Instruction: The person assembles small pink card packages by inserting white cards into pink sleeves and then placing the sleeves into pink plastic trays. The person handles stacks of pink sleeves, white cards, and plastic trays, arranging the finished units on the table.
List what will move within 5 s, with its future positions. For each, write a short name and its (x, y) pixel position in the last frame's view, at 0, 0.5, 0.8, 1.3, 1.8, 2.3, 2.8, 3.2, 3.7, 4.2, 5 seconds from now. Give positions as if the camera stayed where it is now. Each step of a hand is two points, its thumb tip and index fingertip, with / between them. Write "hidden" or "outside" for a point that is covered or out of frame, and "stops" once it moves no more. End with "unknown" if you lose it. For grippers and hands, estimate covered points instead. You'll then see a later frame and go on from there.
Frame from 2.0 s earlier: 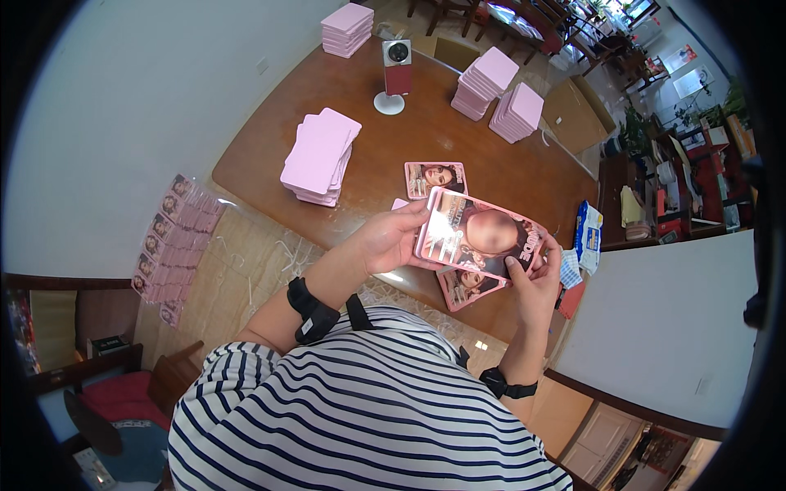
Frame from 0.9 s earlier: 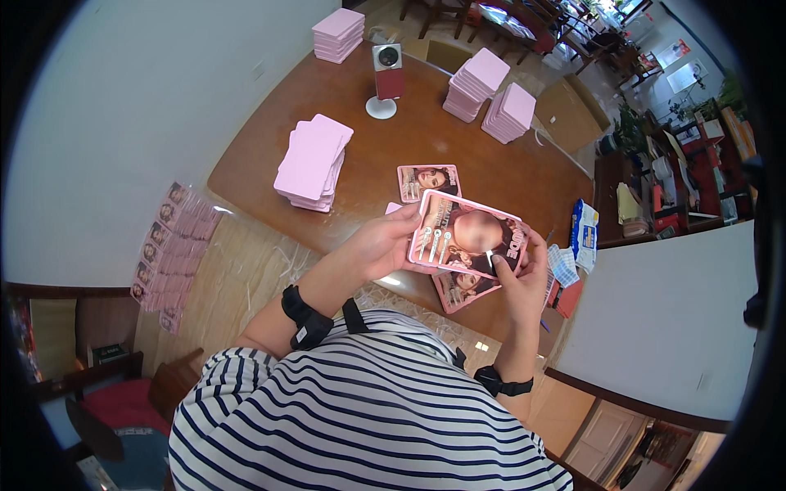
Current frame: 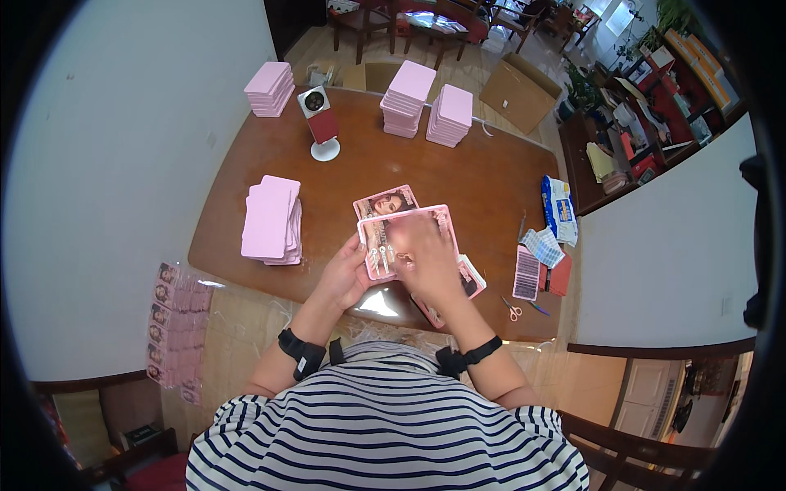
pink plastic case with portrait label: (405, 242) (388, 212) stops
pink plastic case: (384, 259) (384, 259) (384, 259) (384, 259) (384, 259) (384, 259) (384, 259) (384, 259) (384, 259) (384, 261) (394, 278)
portrait sticker: (464, 282) (464, 282) (447, 292) (455, 287) (457, 326) (433, 331) (415, 328) (400, 317) (441, 281) (444, 281) (401, 277)
left hand: (364, 244)/(376, 229) (359, 213)/(365, 206) (354, 214)/(355, 214) (410, 255)/(417, 238) (460, 287)/(469, 280) (454, 307)/(447, 300) (432, 305)/(429, 298) (298, 348)/(295, 347) (349, 269)/(332, 264) (375, 261)/(366, 251) (359, 268)/(373, 254)
right hand: (401, 264)/(413, 225) (466, 297)/(479, 291) (464, 287)/(480, 277) (486, 276)/(487, 277) (481, 301)/(482, 288) (461, 313)/(460, 303) (443, 308)/(448, 303) (434, 298)/(435, 294) (474, 279)/(475, 270) (484, 285)/(488, 276) (449, 275)/(452, 259)

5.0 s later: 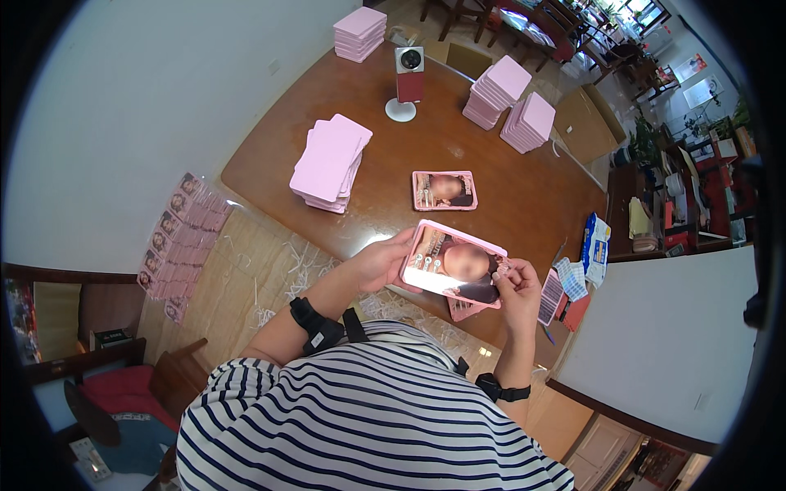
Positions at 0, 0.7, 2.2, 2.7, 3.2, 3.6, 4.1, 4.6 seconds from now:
pink plastic case: (453, 261) (457, 261) (464, 258) (467, 249) (435, 241) (445, 192) (454, 189) (454, 189)
portrait sticker: (456, 263) (460, 263) (465, 259) (468, 249) (435, 241) (445, 192) (454, 189) (454, 189)
portrait sticker: (464, 309) (464, 309) (464, 309) (464, 309) (464, 309) (464, 309) (464, 309) (481, 293)
left hand: (415, 239)/(430, 230) (418, 239)/(433, 229) (422, 237)/(433, 227) (421, 231)/(433, 222) (399, 228)/(408, 236) (364, 225)/(376, 236) (407, 244)/(407, 240) (451, 269)/(451, 260)
right hand: (496, 275)/(504, 262) (499, 274)/(507, 260) (497, 268)/(505, 254) (439, 276)/(457, 233) (455, 254)/(460, 243) (469, 199)/(475, 194) (480, 293)/(502, 286) (491, 285)/(504, 284)

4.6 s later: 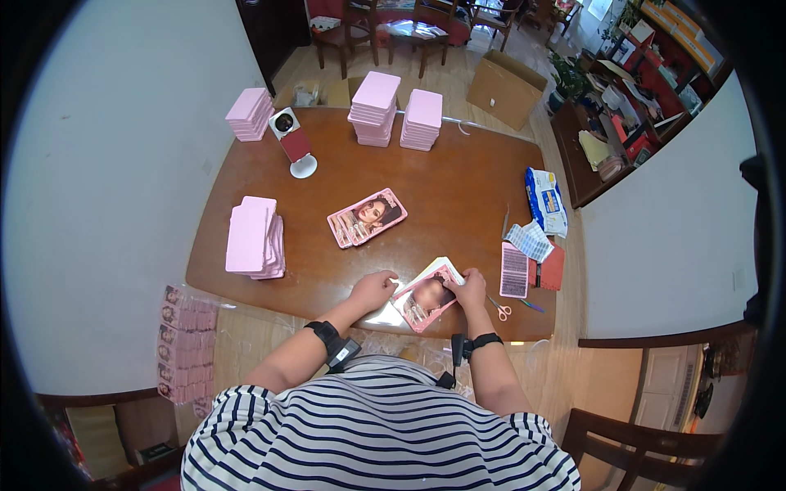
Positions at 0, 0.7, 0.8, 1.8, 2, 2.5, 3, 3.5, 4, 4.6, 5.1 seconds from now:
pink plastic case: (250, 233) (250, 233) (250, 233) (250, 233) (250, 233) (250, 233) (250, 236) (275, 249) (310, 271) (303, 273) (300, 271)
portrait sticker: (429, 297) (400, 323) (387, 334) (273, 354) (261, 360) (227, 342) (271, 299) (272, 291) (247, 297) (258, 291) (275, 283)
left hand: (395, 286)/(394, 279) (394, 270)/(409, 253) (395, 272)/(411, 256) (351, 305)/(349, 300) (332, 306)/(332, 302) (272, 366)/(270, 366) (249, 256)/(252, 261) (254, 258)/(257, 238) (285, 270)/(300, 251) stops
right hand: (450, 284)/(463, 278) (447, 277)/(446, 277) (443, 278)/(442, 278) (346, 307)/(347, 296) (327, 310)/(327, 304) (316, 286)/(318, 281) (363, 253)/(357, 237) (385, 239)/(390, 223) (357, 247)/(359, 230) stops

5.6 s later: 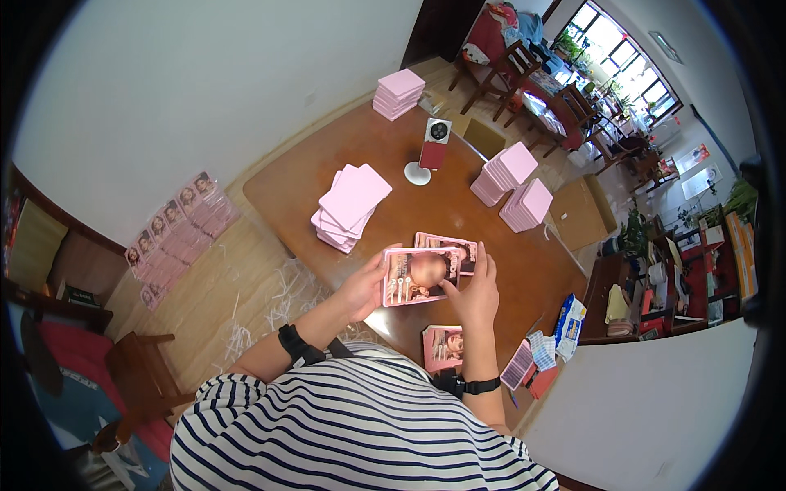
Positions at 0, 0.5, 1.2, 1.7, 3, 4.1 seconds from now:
pink plastic case: (422, 276) (417, 278) (461, 253) stops
portrait sticker: (422, 276) (417, 278) (461, 252) stops
portrait sticker: (446, 347) (446, 347) (446, 347) (446, 347) (450, 351) (407, 342)
left hand: (388, 260)/(402, 247) (376, 256)/(394, 255) (364, 261)/(369, 272) (397, 306)/(399, 310) (445, 314)/(464, 308) (436, 337)/(435, 332)
right hand: (452, 278)/(475, 251) (454, 275)/(466, 266) (483, 258)/(485, 256) (448, 352)/(472, 341) (477, 352)/(478, 347) (443, 339)/(447, 334)

